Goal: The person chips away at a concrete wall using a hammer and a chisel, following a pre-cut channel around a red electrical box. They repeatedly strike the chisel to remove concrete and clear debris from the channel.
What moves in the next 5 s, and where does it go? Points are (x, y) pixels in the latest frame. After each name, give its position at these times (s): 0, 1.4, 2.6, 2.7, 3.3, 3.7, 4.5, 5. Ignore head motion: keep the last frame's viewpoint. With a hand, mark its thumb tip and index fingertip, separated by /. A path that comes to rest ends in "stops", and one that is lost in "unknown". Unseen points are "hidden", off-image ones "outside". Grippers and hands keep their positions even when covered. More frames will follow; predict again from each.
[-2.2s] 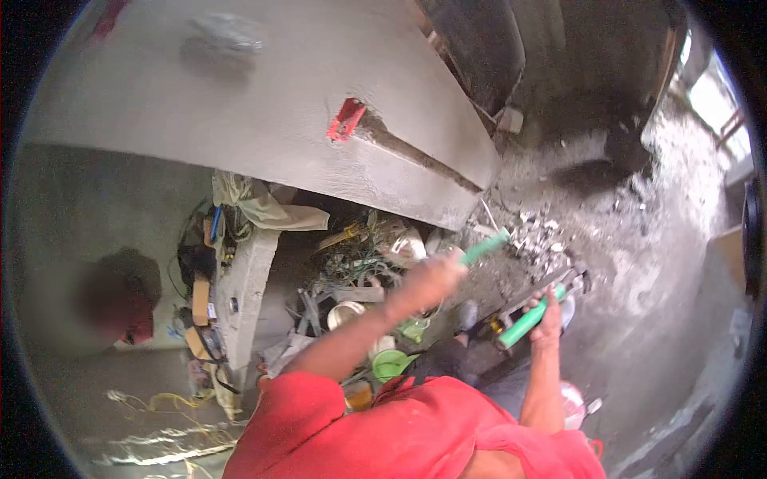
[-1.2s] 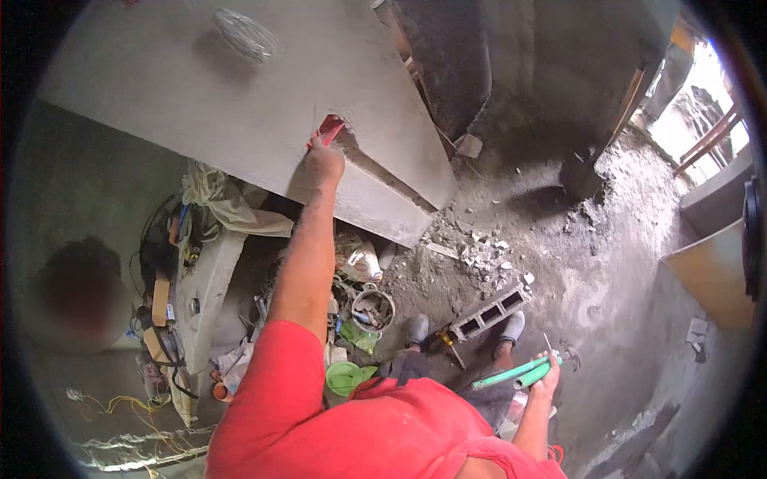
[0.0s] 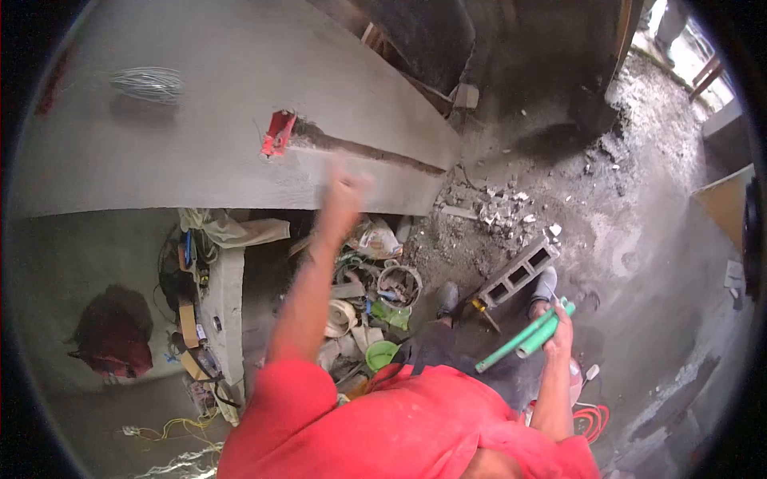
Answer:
claw hammer with green handle: (556, 322) (409, 168) (349, 155) (358, 149) (427, 201) (455, 234) (517, 297) (503, 247)
chisel with green pipe handle: (518, 341) (293, 169) (296, 165) (299, 161) (285, 177) (327, 231) (308, 204) (292, 201)
left hand: (372, 177)/(349, 160) (298, 164)/(296, 168) (298, 155)/(299, 163) (301, 154)/(299, 163) (290, 170)/(290, 178) (329, 225)/(330, 226) (316, 202)/(305, 191) (298, 201)/(289, 188)
right hand: (555, 302)/(550, 301) (391, 192)/(397, 193) (336, 164)/(349, 164) (342, 156)/(355, 160) (412, 205)/(416, 214) (446, 235)/(447, 247) (519, 287)/(512, 301) (510, 239)/(494, 256)

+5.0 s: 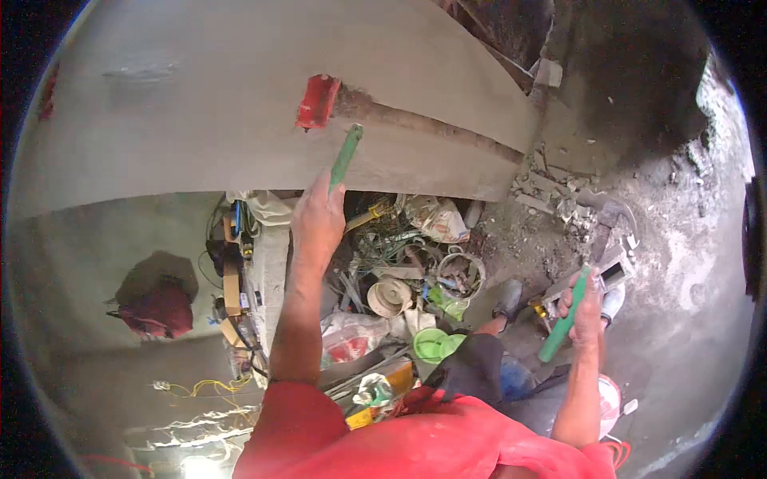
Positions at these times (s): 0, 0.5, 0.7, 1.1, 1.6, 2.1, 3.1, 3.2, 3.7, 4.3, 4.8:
claw hammer with green handle: (587, 273) (505, 232) (477, 226) (425, 196) (460, 213) (457, 213) (468, 196) (472, 194) (402, 185) (432, 194) (461, 226)
chisel with green pipe handle: (332, 186) (318, 186) (321, 181) (321, 174) (315, 185) (319, 175) (330, 182) stops
left hand: (340, 187)/(329, 170) (325, 187)/(316, 172) (327, 183)/(318, 176) (327, 175)/(322, 164) (326, 191)/(318, 175) (325, 179)/(316, 169) (338, 183)/(328, 168) stops
right hand: (598, 266)/(575, 281) (496, 247)/(492, 251) (453, 253)/(459, 248) (402, 211)/(411, 214) (442, 226)/(447, 233) (429, 234)/(437, 221) (452, 205)/(453, 207) (451, 206)/(453, 206) (388, 200)/(406, 191) (408, 206)/(421, 197) (447, 232)/(453, 239)

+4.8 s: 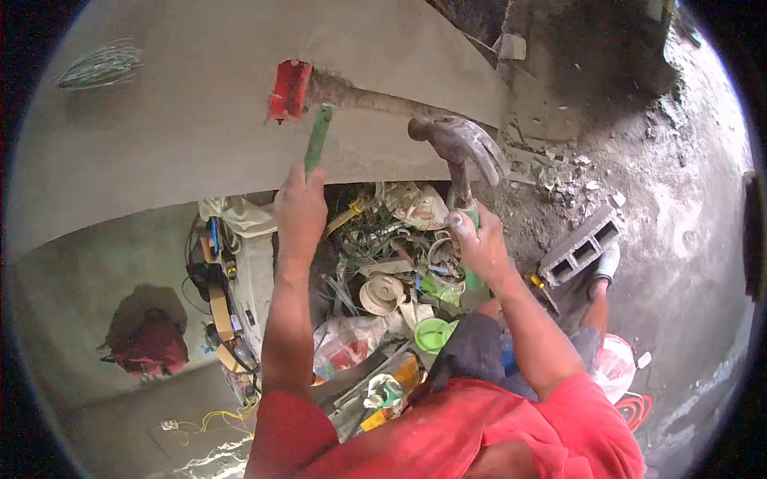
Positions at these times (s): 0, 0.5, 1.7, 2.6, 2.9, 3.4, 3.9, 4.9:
claw hammer with green handle: (464, 200) (377, 161) (497, 204) (324, 128) (350, 113) (527, 201) (604, 253) (593, 264)
chisel with green pipe handle: (308, 171) (307, 164) (275, 164) (280, 158) (289, 154) (302, 167) (448, 345) (424, 292)
left hand: (320, 169)/(306, 162) (321, 158)/(308, 153) (277, 158)/(274, 163) (277, 151)/(275, 151) (299, 152)/(289, 148) (308, 161)/(291, 152) (462, 344)/(452, 338) (432, 297)/(440, 296)
right hand: (452, 207)/(456, 216) (372, 179)/(387, 163) (478, 210)/(491, 224) (304, 150)/(346, 125) (334, 124)/(379, 109) (517, 192)/(519, 209) (588, 267)/(596, 253) (592, 286)/(612, 273)

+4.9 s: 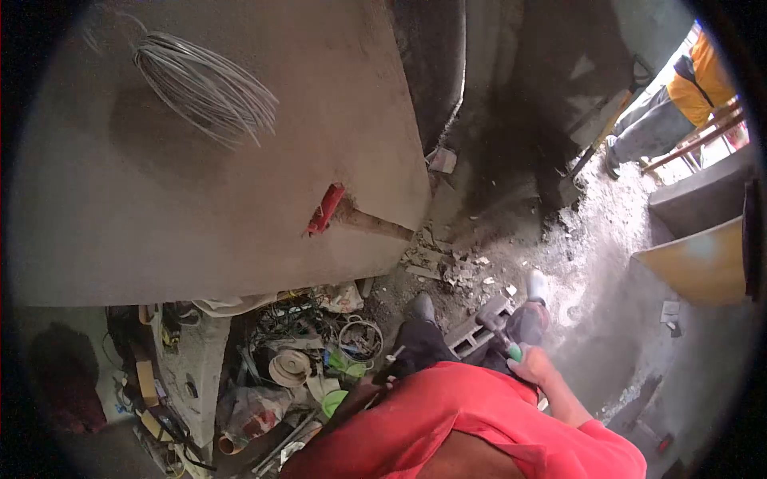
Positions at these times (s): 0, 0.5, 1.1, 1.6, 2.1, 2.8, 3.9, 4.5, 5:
claw hammer with green handle: (509, 347) (496, 255) (461, 217) (455, 220) (463, 220) (471, 236) (445, 222) (414, 229) (421, 233)
chisel with green pipe handle: (381, 374) (310, 330) hidden hidden (321, 324) (376, 292) (370, 251) stops
left hand: (391, 377)/(392, 376) (287, 320)/(288, 314) (271, 284)/(258, 277) (276, 281)/(258, 272) (309, 324)/(290, 320) (387, 285)/(372, 274) (386, 243)/(365, 234) (378, 236)/(366, 234) (381, 234)/(363, 228)
right hand: (511, 359)/(521, 351) (504, 263)/(504, 257) (465, 216)/(463, 211) (460, 225)/(457, 218) (466, 225)/(465, 216) (475, 240)/(476, 232) (441, 230)/(437, 224) (409, 231)/(406, 235) (416, 231)/(406, 237)

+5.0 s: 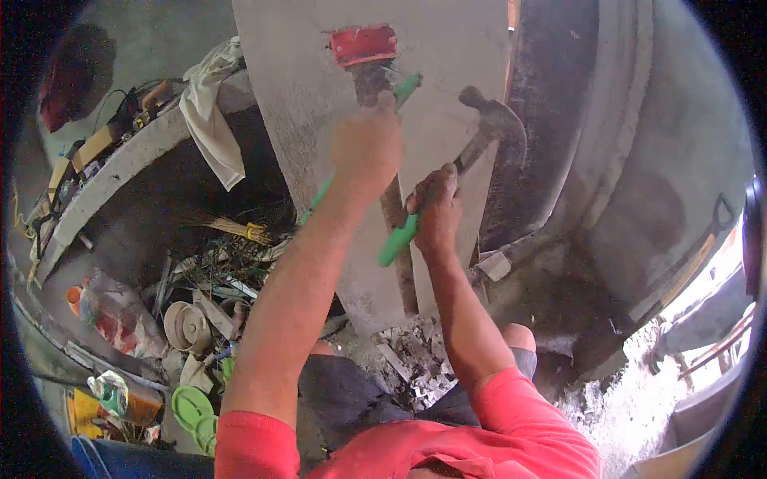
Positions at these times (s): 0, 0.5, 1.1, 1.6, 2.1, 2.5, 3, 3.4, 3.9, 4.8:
claw hammer with green handle: (446, 180) (437, 185) (466, 194) (506, 181) (481, 158) (490, 185) (424, 203) (391, 194) (401, 185) (454, 137)
chisel with green pipe handle: (363, 144) (383, 135) (353, 128) (372, 127) (386, 126) (388, 151) (325, 136) (339, 147) (357, 144) (392, 120)
left hand: (398, 117)/(384, 96) (397, 129)/(379, 105) (382, 116)/(364, 111) (403, 111)/(385, 111) (413, 110)/(395, 109) (407, 135)/(389, 129) (366, 124)/(356, 111) (369, 125)/(364, 114) (387, 121)/(371, 116) (410, 96)/(392, 100)
right hand: (442, 160)/(423, 178) (434, 166)/(422, 185) (468, 191)/(452, 207) (506, 187)/(493, 191) (466, 161)/(460, 167) (487, 175)/(476, 191) (431, 194)/(401, 206) (406, 176)/(374, 184) (419, 167)/(388, 182) (454, 117)/(437, 145)

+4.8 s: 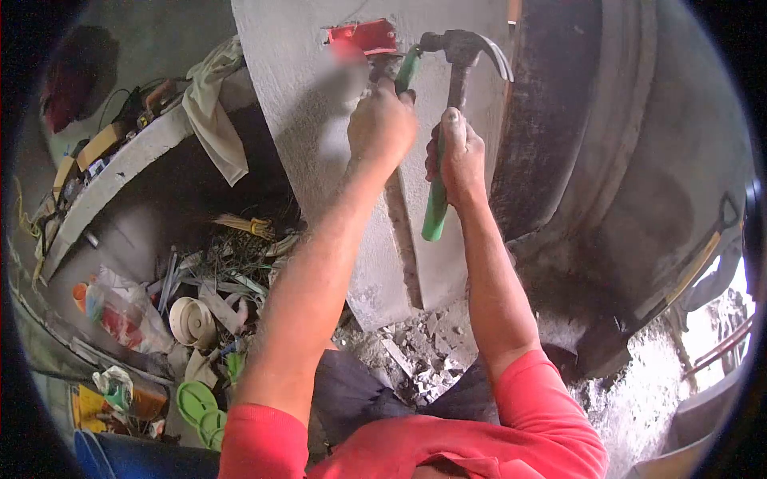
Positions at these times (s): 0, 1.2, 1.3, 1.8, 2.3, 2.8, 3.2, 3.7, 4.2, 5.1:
claw hammer with green handle: (452, 129) (421, 188) (396, 172) (426, 173) (457, 190) (484, 205) (470, 154) (448, 152) (441, 166) (436, 152)
chisel with green pipe handle: (391, 114) (332, 132) (335, 132) (391, 129) (360, 134) (370, 127) (375, 121) (371, 124) (389, 139) (393, 121)
left hand: (408, 90)/(391, 93) (372, 112)/(359, 99) (374, 115)/(360, 103) (408, 115)/(391, 115) (377, 111)/(359, 117) (402, 107)/(382, 108) (402, 104)/(384, 107) (399, 103)/(380, 100) (413, 114)/(393, 105) (412, 106)/(390, 108)
right hand: (451, 110)/(435, 138) (429, 172)/(399, 182) (421, 153)/(392, 167) (424, 160)/(408, 180) (469, 172)/(445, 189) (498, 185)/(474, 201) (456, 141)/(453, 151) (439, 150)/(444, 150) (436, 156)/(429, 165) (438, 134)/(429, 152)

